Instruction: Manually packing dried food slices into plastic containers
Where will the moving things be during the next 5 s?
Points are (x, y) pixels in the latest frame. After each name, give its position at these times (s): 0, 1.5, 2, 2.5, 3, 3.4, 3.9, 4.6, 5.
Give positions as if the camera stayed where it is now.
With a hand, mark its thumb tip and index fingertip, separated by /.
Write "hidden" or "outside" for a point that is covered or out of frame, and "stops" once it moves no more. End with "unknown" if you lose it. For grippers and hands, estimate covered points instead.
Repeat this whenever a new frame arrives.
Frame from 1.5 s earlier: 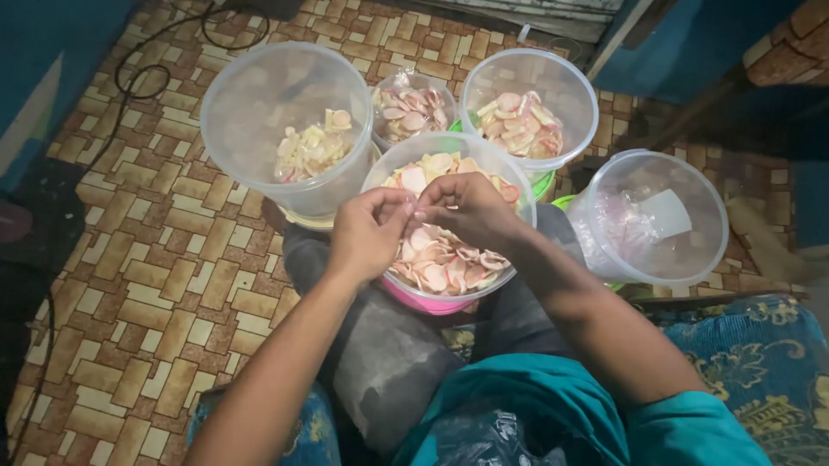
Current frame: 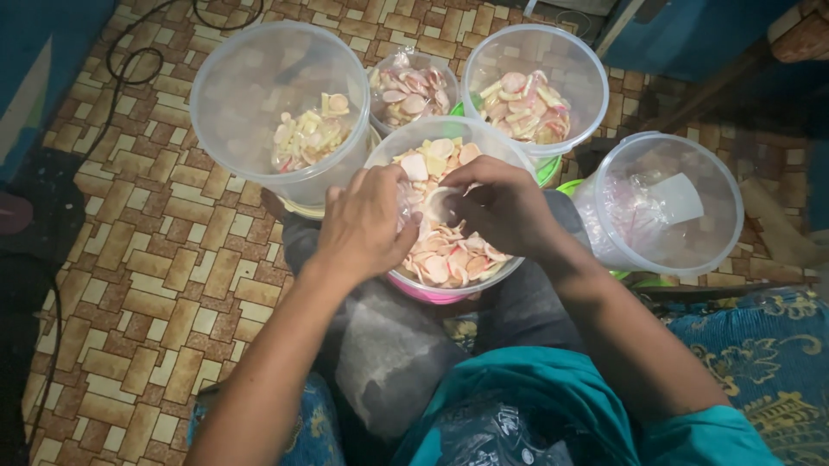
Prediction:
small clear zip bag: (413, 203) (409, 217) (386, 181) (381, 186) (382, 187) (387, 186) (399, 195) (411, 212) (411, 212)
round pink dried slice: (438, 205) (400, 231) (376, 184) (370, 193) (369, 195) (372, 196) (384, 209) (395, 224) (396, 226)
small pale dried piece: hidden hidden hidden hidden hidden (458, 196) (456, 176) (482, 190) (466, 193)
left hand: (415, 222)/(403, 176) (422, 191)/(418, 180) (378, 165)/(374, 154) (374, 170)/(365, 153) (377, 177)/(370, 159) (379, 177)/(372, 158) (382, 180)/(389, 164) (399, 200)/(404, 175) (398, 201)/(405, 176)
right hand: (452, 200)/(443, 182) (418, 222)/(418, 216) (465, 193)/(457, 184) (466, 224)/(465, 215) (456, 222)/(455, 221) (466, 204)/(464, 196) (464, 184)/(453, 182) (475, 204)/(493, 204) (464, 201)/(477, 198)

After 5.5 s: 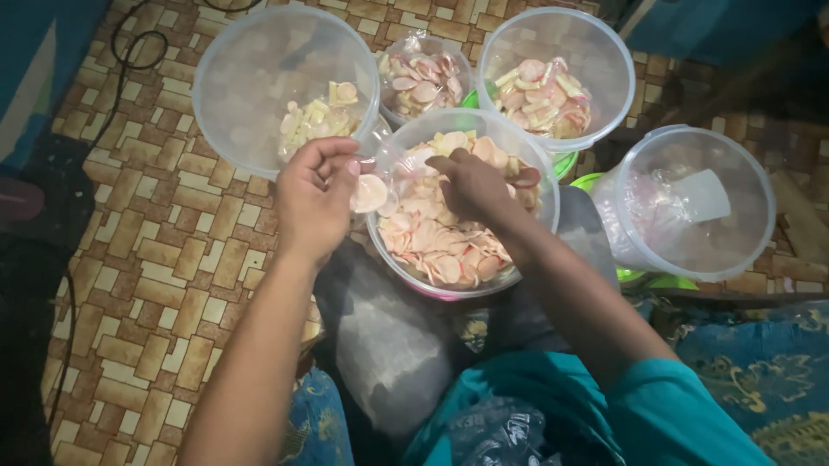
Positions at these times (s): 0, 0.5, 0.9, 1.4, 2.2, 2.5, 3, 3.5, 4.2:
small clear zip bag: (378, 181) (379, 181) (394, 190) (408, 197) (413, 204) (413, 202) (408, 214) (415, 203) (420, 203)
round pink dried slice: (368, 193) (370, 198) (381, 206) (395, 215) (405, 222) (406, 220) (401, 231) (415, 218) (426, 215)
short pale yellow dried stick: hidden hidden (461, 163) (453, 165) (424, 181) (418, 180) (415, 189) stops
left hand: (354, 162)/(354, 143) (355, 167)/(357, 146) (370, 179)/(370, 154) (392, 187)/(395, 163) (412, 194)/(399, 166) (414, 187)/(405, 165) (404, 179)/(405, 170) (414, 209)/(401, 150) (421, 203)/(413, 159)
right hand: (444, 184)/(429, 162) (443, 179)/(439, 170) (465, 155)/(474, 139) (462, 163)/(472, 145) (437, 174)/(450, 163) (422, 195)/(443, 168) (417, 212)/(426, 177) (433, 193)/(445, 178) (434, 188)/(439, 177)

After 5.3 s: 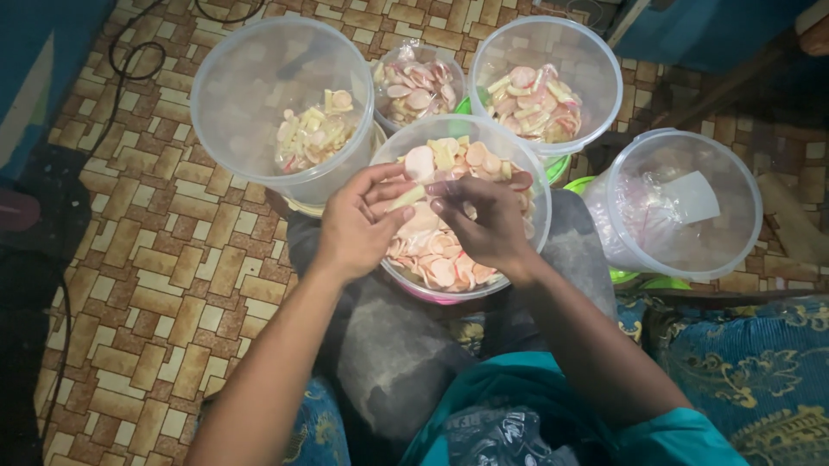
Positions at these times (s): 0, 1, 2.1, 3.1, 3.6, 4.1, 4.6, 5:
small clear zip bag: (413, 207) (375, 185) (386, 193) (387, 194) (388, 196) (391, 195) stops
round pink dried slice: (418, 217) (364, 199) (371, 210) (373, 213) (375, 215) stops
short pale yellow dried stick: (408, 197) (334, 177) (347, 189) (351, 191) stops
left hand: (414, 213)/(401, 161) (355, 163)/(340, 144) (368, 174)/(358, 162) (370, 181)/(363, 164) (375, 183)/(367, 166) (379, 184)/(373, 167) stops
right hand: (433, 202)/(433, 198) (472, 207)/(461, 197) (456, 245)/(445, 230) (452, 208)/(440, 210) (446, 199)/(441, 199) (447, 202)/(446, 201) (468, 211)/(467, 198) (473, 188)/(469, 184)

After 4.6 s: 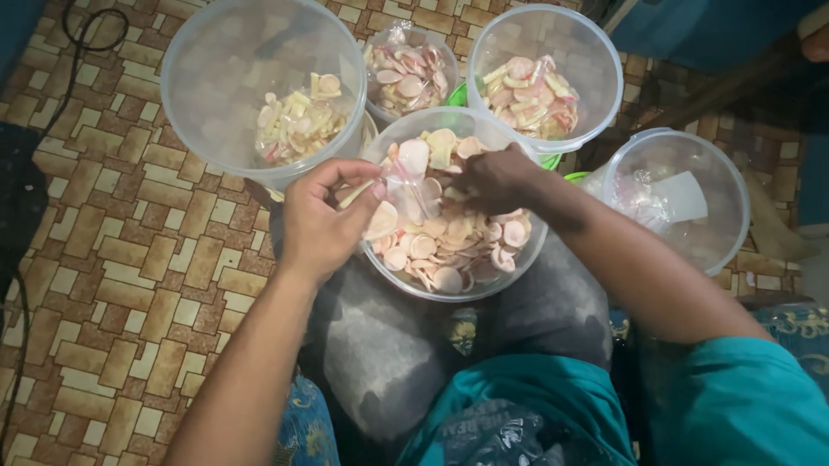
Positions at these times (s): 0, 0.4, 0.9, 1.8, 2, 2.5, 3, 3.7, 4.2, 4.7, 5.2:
small clear zip bag: (394, 198) (396, 198) (394, 194) (404, 198) (414, 207) (421, 207) (421, 208) (424, 206) stops
round pink dried slice: (380, 219) (381, 218) (380, 216) (399, 219) (412, 225) (421, 223) (424, 222) (430, 219) (433, 225) stops
short pale yellow dried stick: (354, 195) (355, 194) (355, 191) hidden hidden (397, 228) (399, 228) (405, 225) (409, 229) stops
long pale yellow dried stick: hidden (480, 158) (488, 152) (448, 185) (421, 198) (422, 192) (419, 191) (417, 190) (419, 194) (429, 198) (427, 195)
left hand: (383, 186)/(376, 166) (380, 184)/(374, 164) (379, 183)/(371, 157) (394, 190)/(385, 166) (404, 201)/(389, 169) (404, 195)/(394, 170) (404, 197)/(397, 173) (401, 199)/(395, 178) (407, 199)/(395, 169) (412, 204)/(399, 176) (410, 204)/(397, 176)
right hand: (464, 208)/(463, 195) (474, 187)/(470, 183) (497, 185)/(492, 162) (465, 200)/(458, 187) (450, 214)/(449, 196) (448, 208)/(457, 174) (444, 202)/(459, 165) (445, 196)/(463, 168) (449, 202)/(450, 191) (443, 214)/(449, 179) (449, 210)/(464, 171)

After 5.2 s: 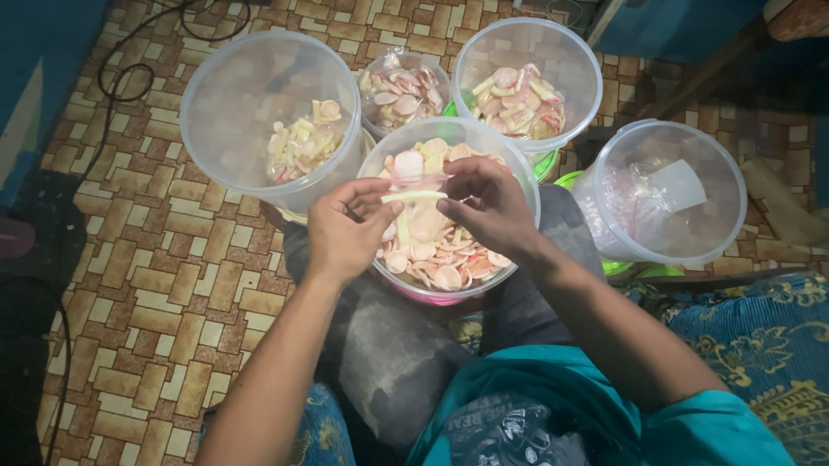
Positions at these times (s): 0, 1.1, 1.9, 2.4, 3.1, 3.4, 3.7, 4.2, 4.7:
small clear zip bag: (417, 210) (415, 221) (410, 229) (423, 242) (397, 213) (404, 222) (407, 221) (404, 229) (405, 233)
round pink dried slice: (425, 223) (418, 230) (412, 237) (426, 257) (401, 229) (408, 236) (406, 239) (404, 243) (404, 252)
short pale yellow dried stick: (403, 228) (394, 242) (389, 248) (405, 259) hidden hidden hidden hidden hidden
long pale yellow dried stick: (414, 195) (418, 203) (419, 209) (433, 229) (395, 207) (404, 212) (414, 219) (447, 207) (433, 211)
left hand: (399, 205)/(386, 181) (401, 212)/(397, 195) (399, 215)/(391, 200) (421, 235)/(406, 220) (394, 209)/(371, 169) (405, 219)/(382, 174) (419, 227)/(402, 181) (410, 222)/(404, 184) (412, 231)/(410, 188)
right hand: (436, 207)/(447, 171) (444, 205)/(441, 199) (433, 210)/(429, 209) (446, 227)/(437, 228) (461, 225)/(456, 219) (448, 223)/(439, 218) (427, 220)/(419, 212) (467, 208)/(466, 203) (449, 204)/(452, 212)

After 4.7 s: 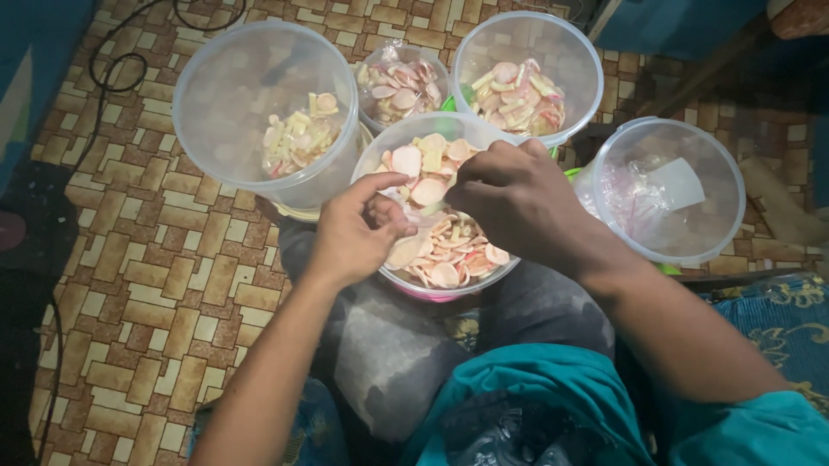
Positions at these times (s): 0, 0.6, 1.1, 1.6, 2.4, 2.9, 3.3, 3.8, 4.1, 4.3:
small clear zip bag: (404, 229) (413, 224) (408, 221) (408, 219) (408, 217) (407, 220) (405, 220) (405, 221) (399, 208) (398, 210)
short pale yellow dried stick: hidden hidden (385, 246) (385, 241) (385, 229) (384, 222) (382, 222) (381, 223) (379, 214) (377, 216)
long pale yellow dried stick: (434, 207) (423, 200) (415, 193) (416, 191) (403, 200) (402, 205) (393, 206) (387, 210) (392, 198) (393, 201)
left hand: (412, 228)/(410, 184) (412, 213)/(406, 189) (398, 195)/(395, 178) (397, 186)/(395, 173) (415, 203)/(407, 185) (424, 213)/(410, 187) (417, 202)/(409, 188) (413, 198)/(412, 182) (417, 203)/(399, 173) (419, 212)/(403, 183)
right hand: (451, 200)/(453, 208) (441, 200)/(443, 191) (434, 216)/(427, 192) (440, 198)/(435, 191) (435, 211)/(434, 206) (435, 201)/(434, 202) (427, 203)/(425, 205) (427, 210)/(433, 209) stops

